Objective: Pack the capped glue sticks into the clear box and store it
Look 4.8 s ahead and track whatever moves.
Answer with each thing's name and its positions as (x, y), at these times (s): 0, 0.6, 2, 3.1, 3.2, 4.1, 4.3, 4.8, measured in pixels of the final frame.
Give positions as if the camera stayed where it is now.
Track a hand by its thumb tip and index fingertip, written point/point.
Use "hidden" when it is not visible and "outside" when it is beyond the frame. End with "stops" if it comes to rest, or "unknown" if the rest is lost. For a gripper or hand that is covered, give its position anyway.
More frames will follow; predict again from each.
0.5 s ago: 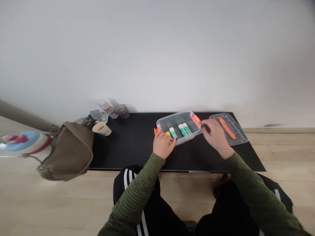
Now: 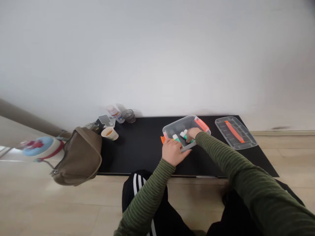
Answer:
yellow glue stick: (178, 140) (178, 140) (178, 140) (171, 141) (170, 141) (208, 160) (212, 161) (225, 148)
green and white glue stick: (176, 138) (176, 138) (176, 138) (171, 136) (170, 136) (205, 155) (209, 155) (225, 143)
green and white glue stick: (196, 147) (192, 150) (210, 145) stops
green and white glue stick: (193, 137) (190, 144) (213, 142) stops
white glue stick cap: hidden hidden hidden hidden hidden (198, 149) (201, 151) (190, 147)
left hand: (188, 148)/(182, 151) (186, 149)/(181, 135) (200, 153)/(203, 143) (197, 154)/(199, 148) (197, 154)/(197, 151) (200, 151)/(198, 149) (201, 152)/(199, 151) (192, 148)/(189, 148)

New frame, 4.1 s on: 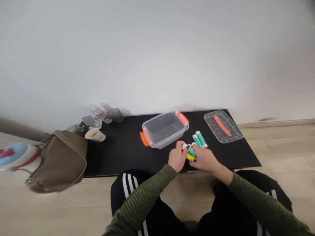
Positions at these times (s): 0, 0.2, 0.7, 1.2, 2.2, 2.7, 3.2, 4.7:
yellow glue stick: (191, 157) (195, 158) (210, 144) (207, 138) (208, 141) (208, 141) (208, 141) (202, 137)
green and white glue stick: (192, 151) (196, 151) (211, 138) (211, 136) stops
yellow glue stick cap: hidden hidden (180, 152) (181, 150) (183, 144) (183, 144) (183, 144) (182, 140)
white glue stick cap: (184, 146) (187, 147) (177, 145) (186, 145) (186, 141) stops
left hand: (187, 147)/(185, 146) (188, 149)/(186, 147) (180, 145)/(178, 145) (186, 148)/(183, 142) (191, 153)/(192, 150) (168, 141)/(174, 163) (175, 134)/(174, 151) (182, 140)/(181, 139)
right hand: (192, 161)/(192, 151) (197, 160)/(195, 151) (207, 149)/(212, 143) (208, 139)/(213, 136) (199, 160)/(196, 159) (220, 144)/(216, 166) (210, 128)/(211, 143) (203, 142)/(206, 142)

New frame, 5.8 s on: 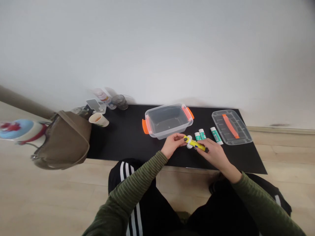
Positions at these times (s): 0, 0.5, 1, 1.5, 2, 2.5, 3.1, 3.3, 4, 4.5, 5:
yellow glue stick: (197, 145) (197, 146) (196, 148) (214, 136) (215, 138) stops
green and white glue stick: (217, 136) (217, 136) (217, 136) (217, 136) (217, 136) (216, 133) (215, 134) (211, 135) (201, 143) (203, 143) (204, 144)
white glue stick cap: (190, 146) (190, 146) (190, 146) (190, 146) (190, 147) (189, 147) (186, 139) (186, 137) (187, 136) (189, 138) (189, 139)
left hand: (187, 140)/(185, 137) (188, 141)/(186, 139) (192, 145)/(191, 140) (190, 150)/(192, 144) (189, 151)/(190, 146) (189, 150)/(189, 146) (188, 143)/(187, 135) (188, 140)/(187, 135) (186, 136)/(186, 135) (188, 139)/(188, 136) (189, 140)/(189, 137)
right hand: (198, 148)/(197, 143) (197, 149)/(194, 146) (197, 153)/(196, 152) (212, 141)/(215, 142) (210, 142)/(214, 143) (217, 135)/(219, 135) (213, 137)/(218, 139) (210, 138)/(213, 139) (200, 146)/(198, 141) stops

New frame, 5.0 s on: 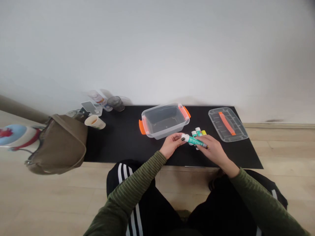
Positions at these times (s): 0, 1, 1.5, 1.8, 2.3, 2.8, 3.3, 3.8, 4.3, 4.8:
green and white glue stick: (195, 141) (211, 131) (213, 134) (217, 134) stops
green and white glue stick: (199, 132) (199, 132) (199, 132) (199, 132) (200, 135) (199, 133) (193, 140) (193, 142) (194, 142) (194, 144)
left hand: (185, 139)/(185, 136) (185, 141)/(187, 133) (184, 143)/(188, 139) (182, 142)/(186, 139) (183, 144)/(187, 141) (183, 140)/(183, 136) (181, 133)/(182, 132) (181, 134)/(183, 132) (184, 137)/(185, 134) (184, 138)/(186, 134)
right hand: (198, 145)/(195, 139) (211, 135)/(211, 133) (212, 138)/(215, 138) (207, 134)/(206, 135) (200, 137)/(203, 138) (199, 137)/(203, 138) (195, 144)/(196, 141) (196, 145)/(196, 140) (196, 145)/(196, 139) (196, 147)/(194, 142)

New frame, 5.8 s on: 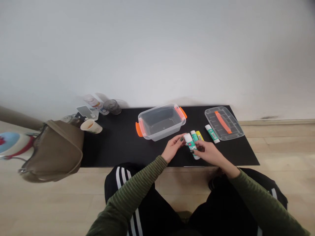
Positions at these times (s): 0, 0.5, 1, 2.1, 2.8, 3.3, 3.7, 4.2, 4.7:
green and white glue stick: (194, 136) (194, 136) (194, 136) (192, 140) (192, 146) (194, 146) (194, 146) (193, 150) (191, 147)
green and white glue stick: (191, 146) (206, 135) (203, 134) (206, 137) stops
white glue stick cap: hidden (188, 144) (185, 146) (179, 136) (182, 137) (183, 139) (183, 140) (184, 141) hidden
left hand: (184, 139)/(187, 135) (187, 148)/(192, 146) (185, 149)/(188, 144) (180, 136)/(179, 134) (181, 137)/(182, 134) (184, 139)/(184, 135) (184, 140)/(184, 136) (185, 142)/(187, 138) (147, 123)/(142, 114)
right hand: (193, 151)/(193, 148) (207, 139)/(212, 140) (204, 136)/(204, 137) (194, 143)/(195, 141) (192, 148)/(191, 143) (193, 148)/(190, 143) (194, 149)/(190, 143) (192, 151)/(188, 149) (193, 148)/(189, 147)

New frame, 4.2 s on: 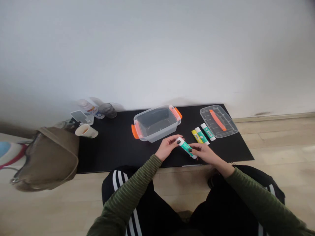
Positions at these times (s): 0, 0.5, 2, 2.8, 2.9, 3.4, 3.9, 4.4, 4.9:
clear plastic box with orange latches: (157, 123) (157, 122) (169, 145) (167, 144) (167, 144) (169, 145) stops
green and white glue stick: (208, 132) (208, 132) (208, 132) (207, 129) (206, 130) (208, 123) (160, 147) (161, 150) (161, 154)
green and white glue stick: (187, 148) (186, 145) (154, 155) (154, 160) stops
left hand: (181, 141)/(183, 137) (143, 125)/(138, 116) (150, 155)/(143, 150) (148, 153)/(141, 149) (148, 153)/(141, 149) (149, 155)/(142, 150) (150, 158)/(143, 152) stops
right hand: (189, 150)/(185, 148) (189, 147)/(185, 147) (160, 156)/(160, 154) (212, 135)/(212, 133) (210, 135)/(211, 134) (209, 132)/(211, 128) (166, 152)/(170, 150) (165, 156)/(167, 152) (203, 133)/(202, 132)

